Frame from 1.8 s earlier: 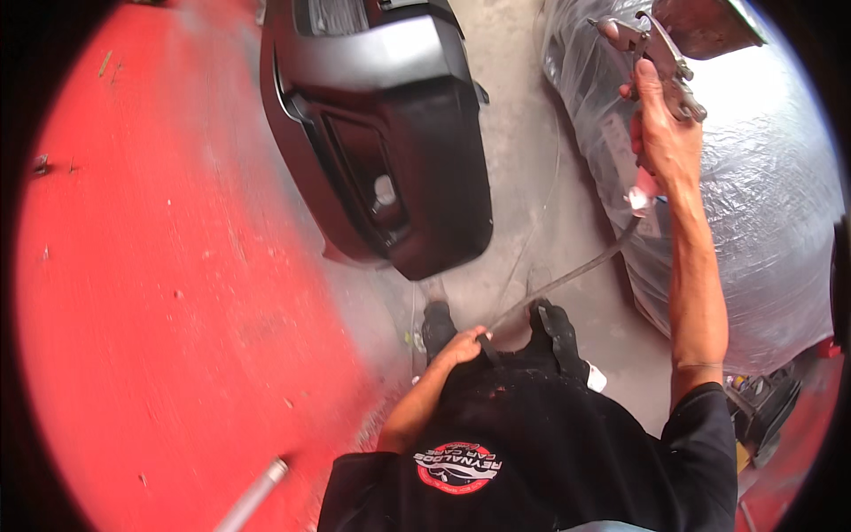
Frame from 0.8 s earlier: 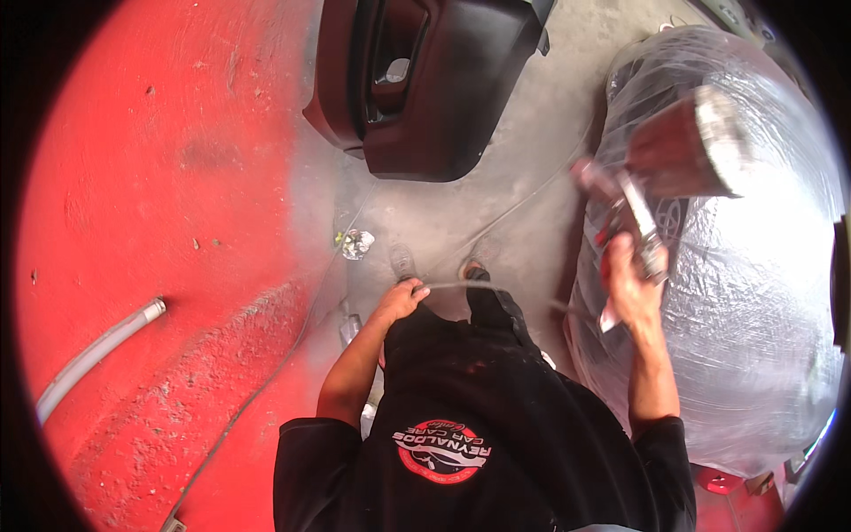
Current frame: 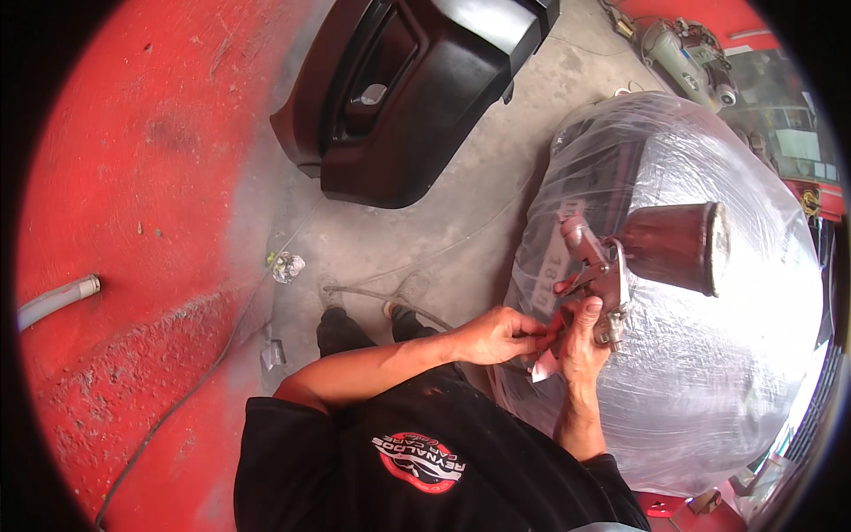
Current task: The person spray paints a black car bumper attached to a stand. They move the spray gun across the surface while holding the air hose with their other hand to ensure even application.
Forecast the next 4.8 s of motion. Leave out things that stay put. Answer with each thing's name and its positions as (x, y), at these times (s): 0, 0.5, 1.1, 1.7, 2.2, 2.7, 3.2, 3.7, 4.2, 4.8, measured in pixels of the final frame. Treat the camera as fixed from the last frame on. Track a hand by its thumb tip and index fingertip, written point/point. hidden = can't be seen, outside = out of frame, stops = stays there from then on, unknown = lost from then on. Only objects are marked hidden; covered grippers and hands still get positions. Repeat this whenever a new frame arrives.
metal spray gun with paint cup: (614, 266) (588, 263) (663, 181) (384, 147) outside (643, 19) (641, 109) (666, 75) (591, 17) outside
grey air hose: (432, 319) (412, 336) (494, 322) (433, 326) (405, 269) (502, 249) (491, 268) (484, 246) (506, 248) (503, 228)
left hand: (544, 343)/(550, 346) (531, 350)/(536, 350) (455, 341)/(444, 322) (360, 339)/(346, 343) (357, 301)/(344, 308) (420, 297)/(402, 306) (423, 339)/(407, 348) (430, 338)/(424, 361) (427, 326)/(421, 333) (446, 341)/(443, 361)
right hand: (593, 298)/(577, 276) (567, 301)/(546, 291) (627, 200)/(603, 201) (388, 189)/(384, 162) outside (634, 29)/(617, 40) (639, 130)/(629, 113) (660, 86)/(645, 90) (622, 31)/(607, 60) outside/(427, 6)

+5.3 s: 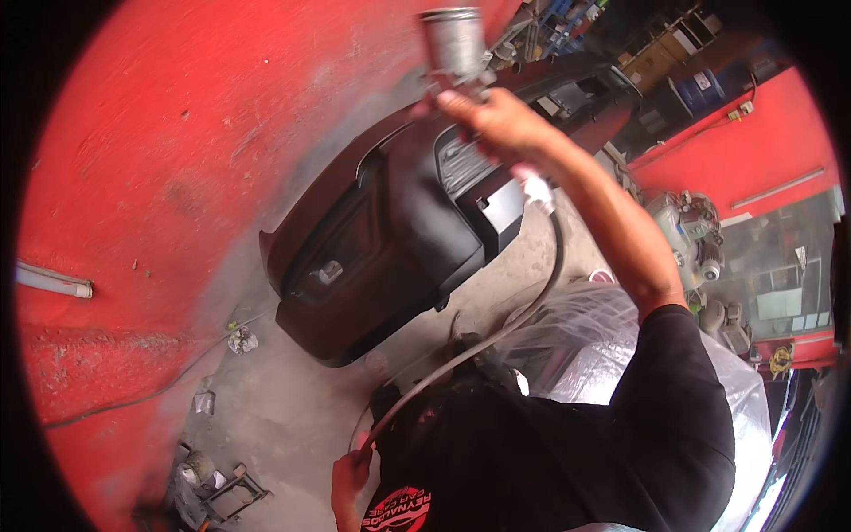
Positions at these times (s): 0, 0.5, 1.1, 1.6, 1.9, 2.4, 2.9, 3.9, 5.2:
metal spray gun with paint cup: (459, 82) (654, 89) (580, 149) (668, 214) (603, 287) (614, 303) (592, 323) (616, 152) (662, 100)
grey air hose: (489, 342) (551, 263) (527, 331) (507, 358) (493, 370) (472, 389) (472, 387) (490, 339) (566, 234)
left hand: (369, 454)/(367, 460) (473, 392)/(466, 399) (448, 425)/(437, 433) (419, 430)/(407, 435) unknown
right hand: (444, 100)/(434, 118) (636, 84)/(629, 93) (606, 170)/(572, 180) (652, 218)/(640, 238) (608, 317)/(598, 312) (605, 319)/(595, 338) (596, 355)/(585, 334) (606, 163)/(594, 188) (648, 94)/(639, 108)

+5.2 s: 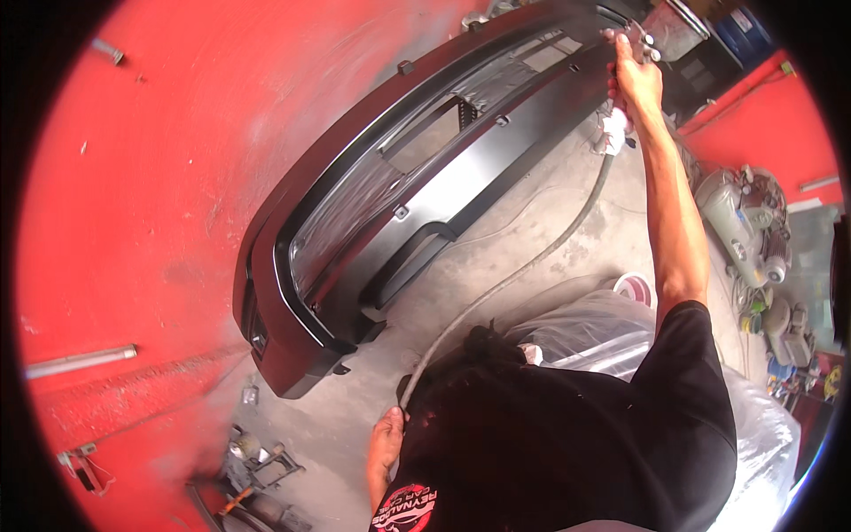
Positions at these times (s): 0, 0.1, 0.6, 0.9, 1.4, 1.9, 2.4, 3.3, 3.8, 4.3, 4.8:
metal spray gun with paint cup: (645, 43) (613, 44) (414, 156) (542, 37) (529, 116) (503, 226) (565, 303) (579, 310) (645, 209) (619, 197) (682, 160)
grey air hose: (512, 275) (513, 304) (493, 333) (514, 297) (530, 324) (503, 375) (453, 390) (469, 370) (509, 304) (530, 299) hidden
left hand: (398, 408)/(408, 425) (400, 409)/(411, 425) (397, 420)/(405, 435) (396, 412)/(410, 424) (399, 400)/(410, 414) (376, 425)/(387, 434) (342, 436)/(352, 447) (355, 413)/(362, 427) (406, 359)/(411, 378) (438, 337)/(442, 358) unknown
right hand: (612, 37)/(609, 66) (593, 44)/(591, 75) (432, 192)/(410, 179) (523, 49)/(512, 64) (605, 70)/(612, 105) (507, 263)/(520, 266) (548, 319)/(542, 333) (558, 335)/(550, 351) (637, 224)/(621, 241) (624, 221)/(615, 207) (675, 169)/(664, 182)

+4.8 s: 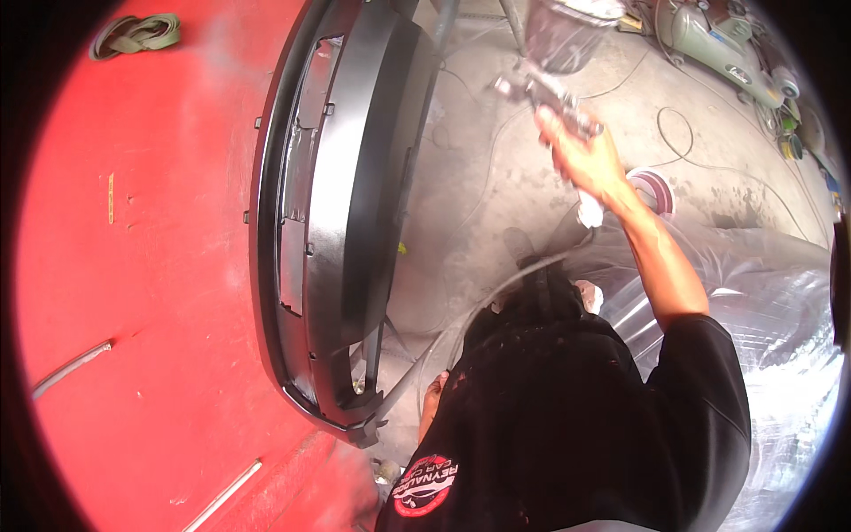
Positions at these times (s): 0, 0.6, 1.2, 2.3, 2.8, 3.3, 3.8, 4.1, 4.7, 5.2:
metal spray gun with paint cup: (548, 82) (385, 328) outside outside (251, 35) (207, 309) outside outside (165, 242) (167, 367)
grey air hose: hidden hidden (527, 172) (571, 127) (536, 160) (502, 165) (536, 111) (562, 57) (481, 131) (423, 160)
right hand: (536, 115)/(542, 133) (432, 359)/(449, 324) outside outside (254, 53)/(304, 48) (215, 317)/(235, 301) (239, 3)/outside outside (179, 260)/(199, 232) (177, 380)/(192, 351)

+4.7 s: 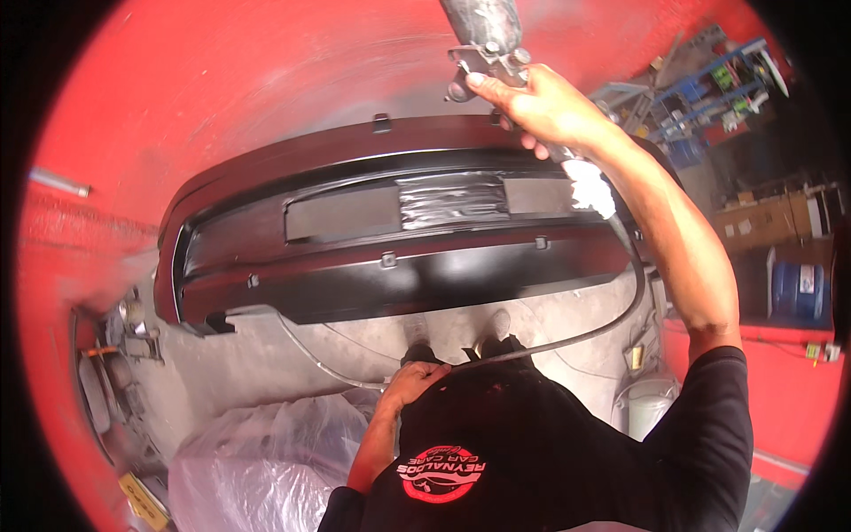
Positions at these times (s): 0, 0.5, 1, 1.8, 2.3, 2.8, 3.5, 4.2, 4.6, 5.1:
metal spray gun with paint cup: (489, 56) (266, 52) (581, 59) (615, 71) (339, 20) (657, 97) (709, 121) (735, 219) (740, 212) (733, 216)
grey air hose: (572, 340) (540, 303) (609, 359) (626, 392) (612, 338) (630, 386) (636, 351) (656, 349) hidden hidden
left hand: (448, 368)/(446, 378) (424, 379)/(425, 392) (445, 375)/(446, 380) (487, 360)/(474, 364) (480, 358)/(467, 368) (471, 362)/(461, 369) (539, 347)/(537, 358) (581, 349)/(579, 358) unknown
right hand: (472, 85)/(489, 105) (247, 84)/(302, 99) (571, 76)/(583, 100) (600, 90)/(623, 116) (337, 40)/(369, 59) (644, 107)/(638, 123) (713, 135)/(695, 144) (728, 215)/(721, 220) (741, 216)/(728, 224) (728, 216)/(722, 227)

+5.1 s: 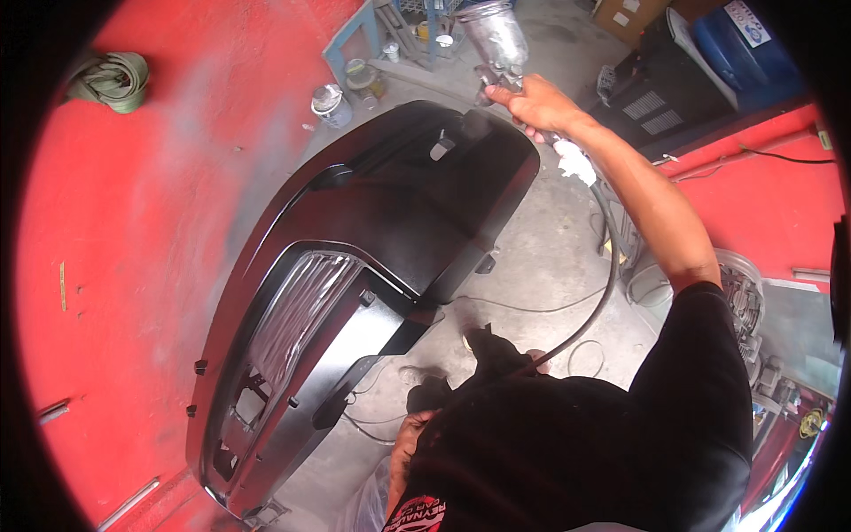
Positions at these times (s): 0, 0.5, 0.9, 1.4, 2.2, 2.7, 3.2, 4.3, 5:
metal spray gun with paint cup: (503, 74) (481, 83) (479, 77) (465, 83) (482, 82) (481, 79) (509, 96) (400, 376) (425, 376)
grey air hose: hidden hidden hidden (567, 344) (564, 344) (585, 341) (591, 347) (549, 418) (542, 430)
right hand: (487, 92)/(505, 110) (470, 106)/(510, 129) (467, 100)/(500, 117) (452, 104)/(487, 129) (468, 105)/(501, 126) (471, 94)/(489, 115) (495, 109)/(522, 139) (391, 422)/(417, 374) (414, 418)/(427, 368)

